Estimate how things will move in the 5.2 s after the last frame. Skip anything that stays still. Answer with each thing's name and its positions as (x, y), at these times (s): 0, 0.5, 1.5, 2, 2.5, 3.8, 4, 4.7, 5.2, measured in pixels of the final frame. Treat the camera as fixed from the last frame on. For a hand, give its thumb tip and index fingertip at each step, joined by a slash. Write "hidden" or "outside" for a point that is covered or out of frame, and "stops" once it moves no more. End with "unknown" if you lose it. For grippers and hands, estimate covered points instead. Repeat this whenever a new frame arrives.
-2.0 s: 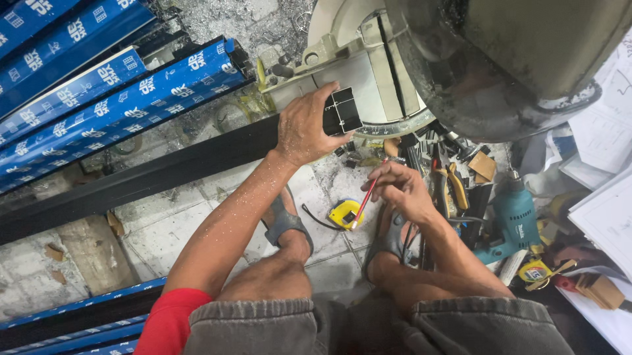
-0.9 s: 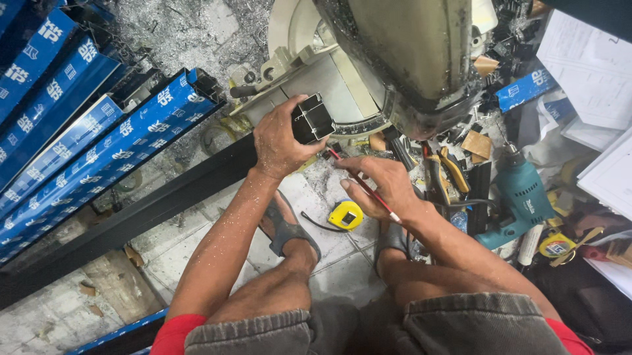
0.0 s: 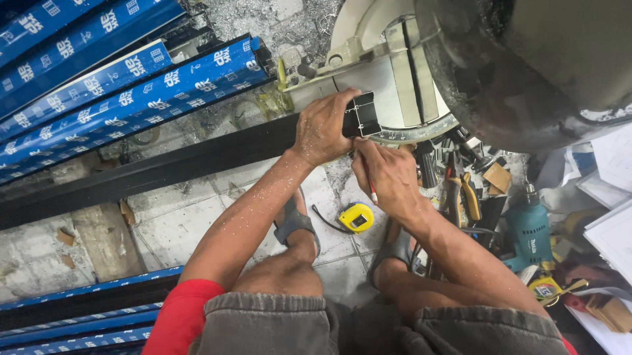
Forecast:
long black aluminium profile: (193, 162) (188, 162) (180, 166) (201, 148) (198, 152) (194, 147) (195, 147) (193, 148) (191, 154)
red pencil: (367, 177) (373, 170) (382, 185) (366, 199) stops
Makita miter saw: (504, 64) (504, 64) (504, 64) (504, 64) (511, 53) (487, 80) (487, 79) (485, 78) (495, 86)
left hand: (363, 137)/(359, 90) (374, 137)/(359, 89) (267, 161)/(240, 125) (316, 134)/(284, 83) (318, 132)/(285, 83) (316, 130)/(285, 85) (316, 130)/(285, 86) (316, 129)/(286, 85) (313, 137)/(285, 95)
right hand: (360, 153)/(356, 149) (359, 155)/(355, 148) (377, 201)/(373, 200) (594, 219)/(625, 209) outside (583, 167)/outside (581, 166)/outside (577, 165)/outside (575, 176)/outside

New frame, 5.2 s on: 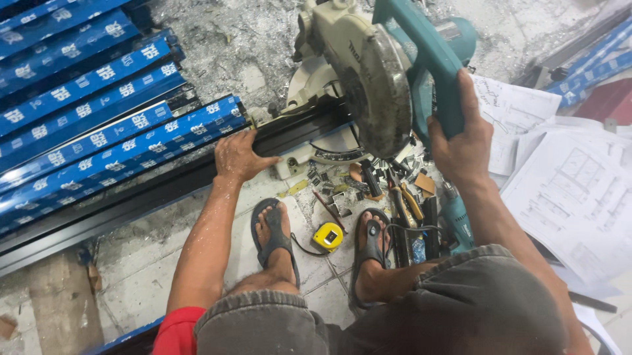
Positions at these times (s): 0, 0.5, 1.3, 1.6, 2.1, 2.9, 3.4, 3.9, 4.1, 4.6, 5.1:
long black aluminium profile: (180, 182) (186, 175) (170, 178) (165, 188) stops
Makita miter saw: (378, 87) (374, 74) (374, 82) (376, 85) stops
left hand: (279, 160)/(255, 133) (271, 162)/(248, 134) (263, 167)/(237, 142) (265, 164)/(241, 139) stops

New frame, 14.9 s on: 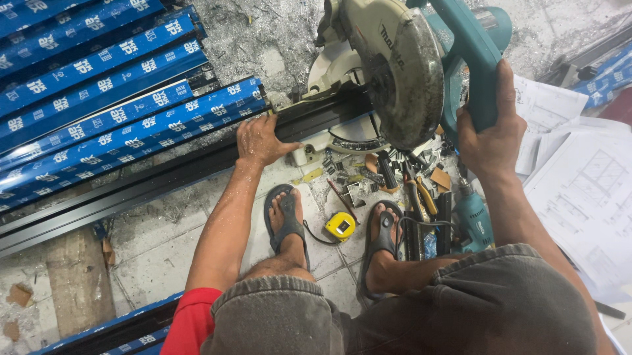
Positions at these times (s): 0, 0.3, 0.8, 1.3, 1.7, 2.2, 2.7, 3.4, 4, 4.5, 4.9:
long black aluminium profile: (199, 163) (200, 163) (189, 167) (177, 172) (183, 171) stops
left hand: (302, 144)/(275, 115) (302, 145)/(275, 115) (289, 149)/(262, 119) (276, 155)/(253, 123) (281, 154)/(259, 122) stops

